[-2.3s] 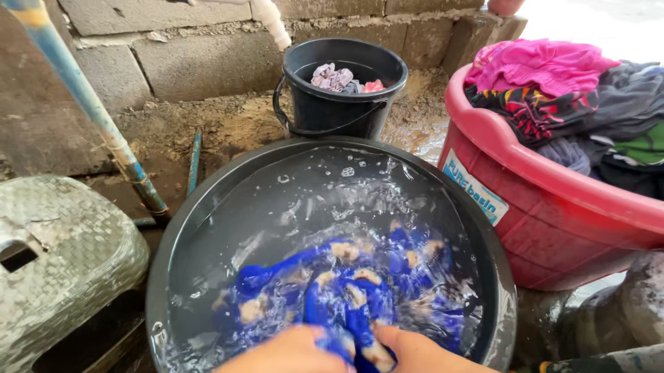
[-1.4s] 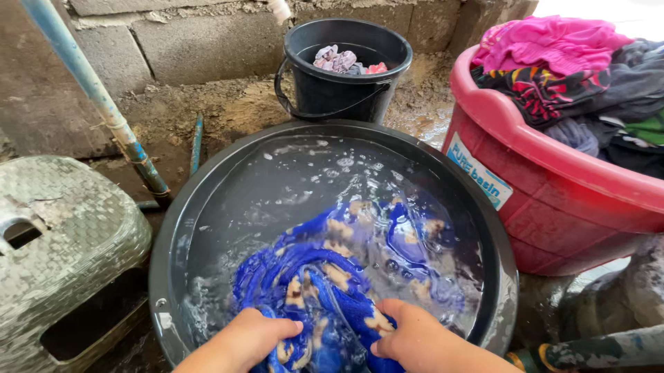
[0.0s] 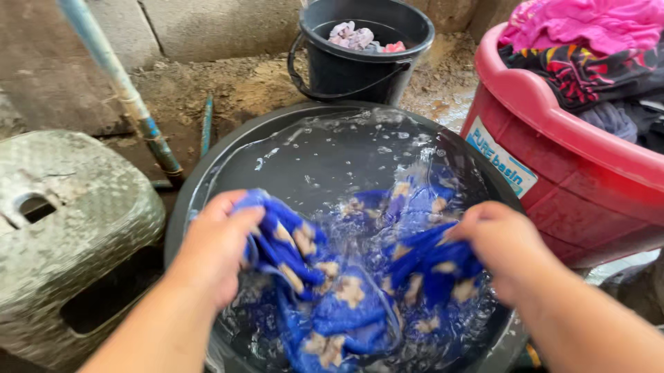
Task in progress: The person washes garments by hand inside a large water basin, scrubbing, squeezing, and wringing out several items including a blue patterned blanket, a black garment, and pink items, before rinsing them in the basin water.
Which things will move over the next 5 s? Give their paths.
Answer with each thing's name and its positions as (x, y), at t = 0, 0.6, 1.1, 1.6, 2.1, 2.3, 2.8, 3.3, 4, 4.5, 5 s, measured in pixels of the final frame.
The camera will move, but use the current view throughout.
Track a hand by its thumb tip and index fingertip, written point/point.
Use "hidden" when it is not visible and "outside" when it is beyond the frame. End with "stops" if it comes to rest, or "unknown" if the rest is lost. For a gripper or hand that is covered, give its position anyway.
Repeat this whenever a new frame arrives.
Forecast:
blue teddy bear print garment: (353, 280) (349, 268) (353, 269) (346, 275) (354, 248) (346, 265) (351, 272) (354, 280) (354, 293) (367, 272) (360, 272)
left hand: (259, 212)/(261, 201) (292, 248)/(290, 249) (333, 340)/(309, 304) (322, 295)/(321, 293) (223, 163)/(228, 161) (277, 229)/(276, 217) (323, 251)/(318, 239) (288, 280)/(292, 254) (327, 249)/(330, 260) (327, 261)/(326, 267) (299, 262)/(279, 251)
right hand: (452, 238)/(458, 229) (405, 261)/(402, 254) (394, 360)/(377, 329) (376, 355)/(364, 325) (479, 232)/(469, 225) (441, 264)/(427, 252) (425, 278)/(407, 266) (431, 250)/(434, 238) (429, 322)/(417, 307) (446, 268)/(452, 256) (445, 269)/(451, 246)

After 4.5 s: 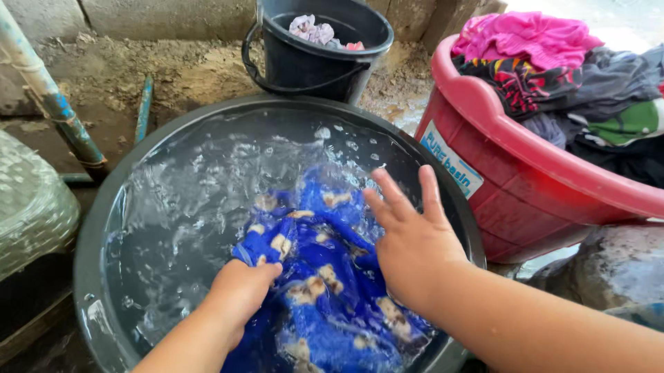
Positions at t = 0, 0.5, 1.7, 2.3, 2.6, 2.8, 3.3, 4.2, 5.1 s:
blue teddy bear print garment: (322, 275) (314, 274) (310, 265) (315, 179) (321, 182) (306, 255) (308, 262) (330, 163) (303, 279)
left hand: (280, 263)/(279, 270) (248, 265)/(227, 254) (278, 274)/(260, 254) (161, 23)/(197, 34) (153, 9)/(182, 40) (262, 217)/(247, 216) (314, 360)/(313, 339) (355, 271)/(287, 198) (315, 300)/(299, 262)
right hand: (401, 269)/(407, 257) (400, 270)/(406, 247) (352, 296)/(364, 266) (466, 49)/(436, 54) (481, 47)/(462, 46) (376, 215)/(366, 216) (339, 360)/(340, 331) (330, 151)/(286, 157) (312, 286)/(317, 256)

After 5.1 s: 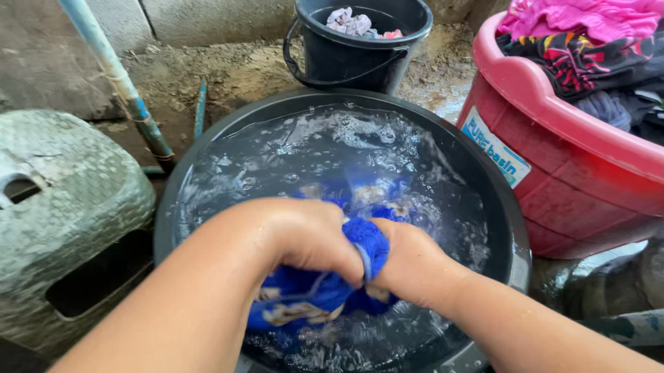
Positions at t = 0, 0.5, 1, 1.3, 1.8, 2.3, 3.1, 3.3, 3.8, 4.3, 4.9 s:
blue teddy bear print garment: (337, 264) (347, 138) (355, 101) (341, 218) (319, 247) (337, 260) (331, 261) (361, 253) (307, 194) (310, 191) (336, 212)
left hand: (348, 283)/(334, 249) (335, 243)/(315, 200) (262, 20)/outside (307, 249)/(300, 219) (347, 324)/(336, 256) (336, 297)/(284, 219) (361, 301)/(347, 283) (398, 269)/(337, 198) (379, 289)/(317, 215) (252, 175)/(245, 173) (266, 130)/(308, 137)
right hand: (346, 271)/(351, 243) (384, 39)/(390, 21) outside (415, 199)/(415, 180) (357, 308)/(355, 279) (348, 249)/(334, 223) (344, 322)/(352, 268) (371, 230)/(362, 213) (387, 131)/(313, 122) (416, 142)/(332, 124) (404, 204)/(330, 225)

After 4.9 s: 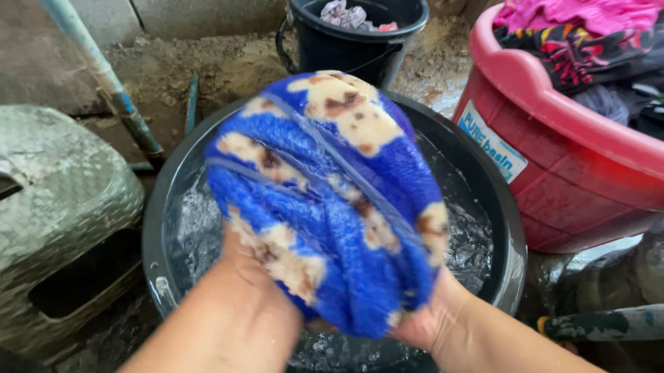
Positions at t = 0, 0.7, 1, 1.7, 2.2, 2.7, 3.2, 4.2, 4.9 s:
blue teddy bear print garment: (330, 202) (293, 236) (292, 269) (337, 230) (297, 224) (276, 228) (304, 172) (280, 208) (340, 227)
left hand: (257, 116)/(301, 124) (213, 122)/(257, 123) (221, 119)/(265, 120) (277, 149)/(316, 151) (266, 224)/(308, 229) (239, 256)/(268, 233) (192, 126)/(247, 111) (144, 161)/(206, 150) (218, 128)/(291, 127)
right hand: (399, 194)/(323, 215) (357, 152)/(315, 160) (351, 183)/(299, 187) (442, 177)/(384, 185) (400, 127)/(341, 141) (380, 148)/(315, 142) (392, 175)/(344, 176) (391, 156)/(328, 164) (400, 202)/(351, 194)

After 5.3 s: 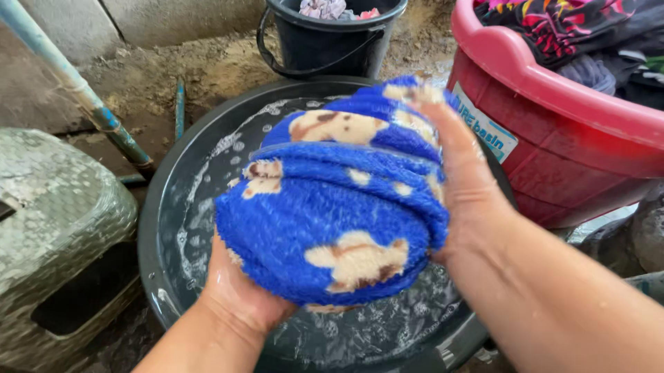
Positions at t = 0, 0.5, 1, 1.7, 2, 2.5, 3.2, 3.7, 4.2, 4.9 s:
blue teddy bear print garment: (337, 197) (311, 241) (308, 248) (344, 230) (332, 239) (330, 204) (330, 185) (381, 184) (370, 196) (368, 201)
left hand: (252, 169)/(317, 152) (256, 161)/(320, 151) (252, 185)/(324, 183) (272, 152)/(347, 156) (245, 188)/(325, 195) (217, 141)/(303, 147) (197, 111)/(288, 121) (301, 157)/(384, 180) (338, 211)/(394, 227) (303, 191)/(374, 209)
right hand: (424, 91)/(368, 114) (336, 137)/(292, 151) (320, 175)/(274, 186) (408, 105)/(359, 128) (380, 133)/(334, 153) (404, 129)/(346, 144) (420, 120)/(366, 141) (450, 59)/(435, 59) (386, 91)/(360, 94) (403, 103)/(367, 117)

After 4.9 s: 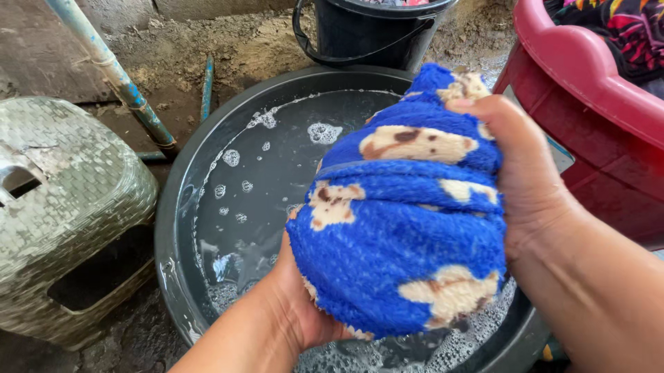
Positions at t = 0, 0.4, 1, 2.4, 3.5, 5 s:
blue teddy bear print garment: (399, 212) (387, 225) (386, 245) (365, 206) (378, 223) (263, 144)
left hand: (327, 192)/(403, 219) (337, 202)/(421, 228) (329, 210)/(410, 236) (255, 123)/(328, 147) (312, 180)/(386, 203) (124, 88)/(196, 83)
right hand: (457, 107)/(410, 118) (434, 116)/(393, 135) (427, 140)/(393, 161) (466, 131)/(383, 151) (458, 95)/(376, 111) (403, 105)/(360, 129)

